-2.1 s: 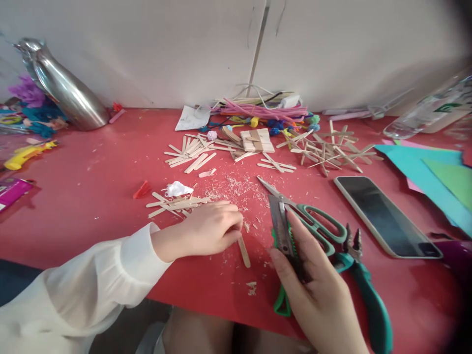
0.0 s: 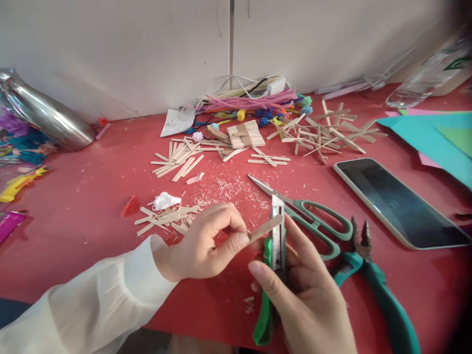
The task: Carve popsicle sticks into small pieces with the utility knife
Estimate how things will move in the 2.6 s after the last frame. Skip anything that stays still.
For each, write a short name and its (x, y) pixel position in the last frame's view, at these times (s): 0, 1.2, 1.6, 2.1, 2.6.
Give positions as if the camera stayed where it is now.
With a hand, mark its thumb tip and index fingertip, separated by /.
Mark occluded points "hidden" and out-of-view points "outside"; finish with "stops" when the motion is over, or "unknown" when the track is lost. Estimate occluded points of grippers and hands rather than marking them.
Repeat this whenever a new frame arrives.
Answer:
wooden popsicle stick: (261, 231) (261, 238) (246, 214) (242, 207) (245, 209)
left hand: (247, 237)/(242, 246) (264, 273)/(251, 264) (246, 229)/(241, 241) (238, 222)/(233, 233) (237, 224)/(230, 236)
right hand: (253, 259)/(276, 219) (259, 258)/(275, 220) (249, 263)/(269, 221) (253, 265)/(258, 233) (253, 267)/(258, 231)

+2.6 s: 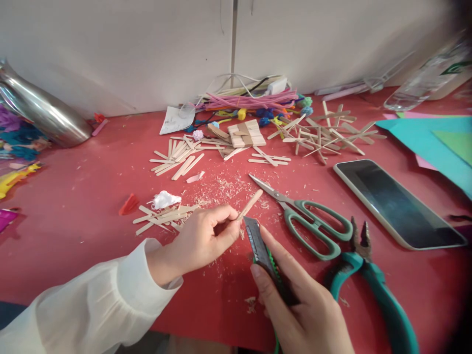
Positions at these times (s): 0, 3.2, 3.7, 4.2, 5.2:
green and black utility knife: (271, 273) hidden hidden (305, 274) (312, 275)
wooden popsicle stick: (247, 208) (252, 265) (251, 257) (246, 250) (247, 249)
left hand: (239, 224)/(231, 236) (258, 290)/(256, 240) (263, 286)/(251, 231) (257, 277)/(246, 224) (259, 280)/(247, 220)

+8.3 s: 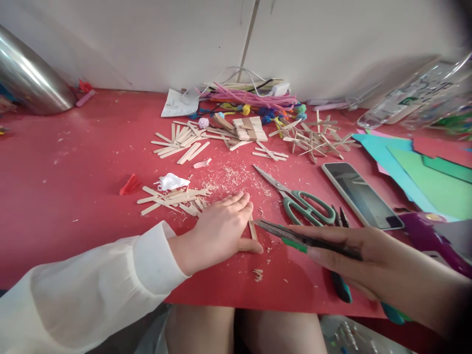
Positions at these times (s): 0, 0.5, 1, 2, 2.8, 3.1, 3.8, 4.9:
green and black utility knife: (321, 246) (297, 242) (321, 243) (287, 188) (282, 195) (280, 192) (281, 200) (289, 195)
wooden popsicle stick: (252, 229) (252, 230) (252, 229) (231, 173) (236, 172) (235, 171) (240, 174) (240, 170)
left hand: (265, 255)/(252, 205) (263, 252)/(254, 208) (263, 253)/(251, 205) (242, 184)/(229, 169) (232, 183)/(233, 192) (236, 182)/(236, 192) (240, 185)/(240, 190) (241, 182)/(238, 187)
right hand: (305, 244)/(281, 226) (328, 255)/(281, 244) (305, 240)/(282, 221) (285, 193)/(263, 172) (275, 197)/(262, 187) (270, 196)/(260, 187) (269, 200)/(253, 195) (273, 193)/(265, 194)

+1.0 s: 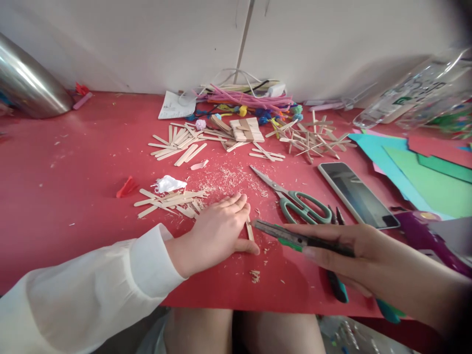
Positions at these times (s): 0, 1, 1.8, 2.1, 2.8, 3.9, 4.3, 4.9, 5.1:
green and black utility knife: (317, 244) (282, 189) (278, 196) (277, 193) (277, 201) (285, 196) (282, 196) (281, 197) (280, 203)
wooden popsicle stick: (249, 230) (228, 174) (232, 173) (231, 173) (236, 175) (236, 172) (256, 213) (260, 206) (260, 214)
left hand: (261, 254)/(248, 207) (238, 186)/(226, 170) (228, 185)/(230, 193) (232, 184)/(232, 193) (236, 187)/(237, 192) (237, 184)/(234, 188) (259, 212)/(260, 214) (263, 218)/(264, 213) (259, 221)/(265, 216)
right hand: (301, 240)/(279, 222) (280, 194)/(259, 174) (271, 198)/(258, 188) (266, 197)/(256, 188) (265, 202)/(250, 196) (268, 195)/(261, 195) (263, 202)/(277, 208) (261, 204)/(269, 214) (267, 214)/(271, 218)

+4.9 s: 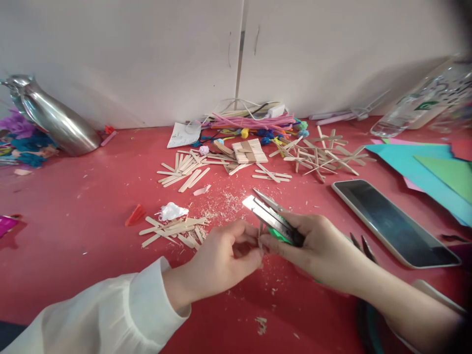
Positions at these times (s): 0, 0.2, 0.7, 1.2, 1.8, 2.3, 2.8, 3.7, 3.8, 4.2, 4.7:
green and black utility knife: (284, 228) (284, 234) (299, 230) (282, 228) (282, 228) (281, 234) (294, 234) (286, 228) (284, 229) (281, 230) (277, 241)
wooden popsicle stick: (260, 239) (261, 247) (258, 236) (257, 238) (257, 239) (257, 245) (251, 222) (255, 235) (254, 236) (254, 242) (255, 254)
left hand: (264, 253)/(265, 247) (261, 256)/(266, 251) (255, 256)/(257, 252) (262, 253)/(261, 244) (263, 252)/(260, 243) (258, 253)/(256, 264) (258, 234)/(251, 234) (256, 247)/(256, 248) (255, 246)/(255, 248) (262, 254)/(258, 252) (269, 263)/(257, 275)
right hand: (262, 236)/(273, 247) (270, 247)/(275, 253) (269, 231)/(278, 238) (260, 237)/(273, 239) (272, 236)/(266, 235) (275, 241)/(274, 245) (267, 243)/(273, 251) (272, 235)/(275, 241) (271, 237)/(273, 242) (269, 236)/(267, 236) (272, 246)/(280, 253)

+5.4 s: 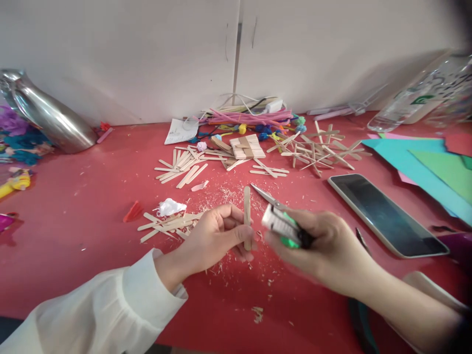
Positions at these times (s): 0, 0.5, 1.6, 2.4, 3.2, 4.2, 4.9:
green and black utility knife: (288, 229) (290, 222) (298, 222) (318, 244) (321, 253) (315, 251) (317, 254)
wooden popsicle stick: (247, 218) (253, 243) (230, 240) (242, 250) (245, 251) stops
left hand: (262, 230)/(247, 228) (256, 242)/(248, 269) (237, 249)/(232, 221) (236, 318)/(248, 255) (243, 335)/(252, 257) (242, 328)/(253, 255) (242, 326)/(254, 256)
right hand: (270, 242)/(274, 250) (261, 223)/(275, 229) (293, 223)/(271, 181) (263, 234)/(257, 235) (261, 242)/(260, 244) (268, 241)/(254, 241) (269, 239)/(255, 237)

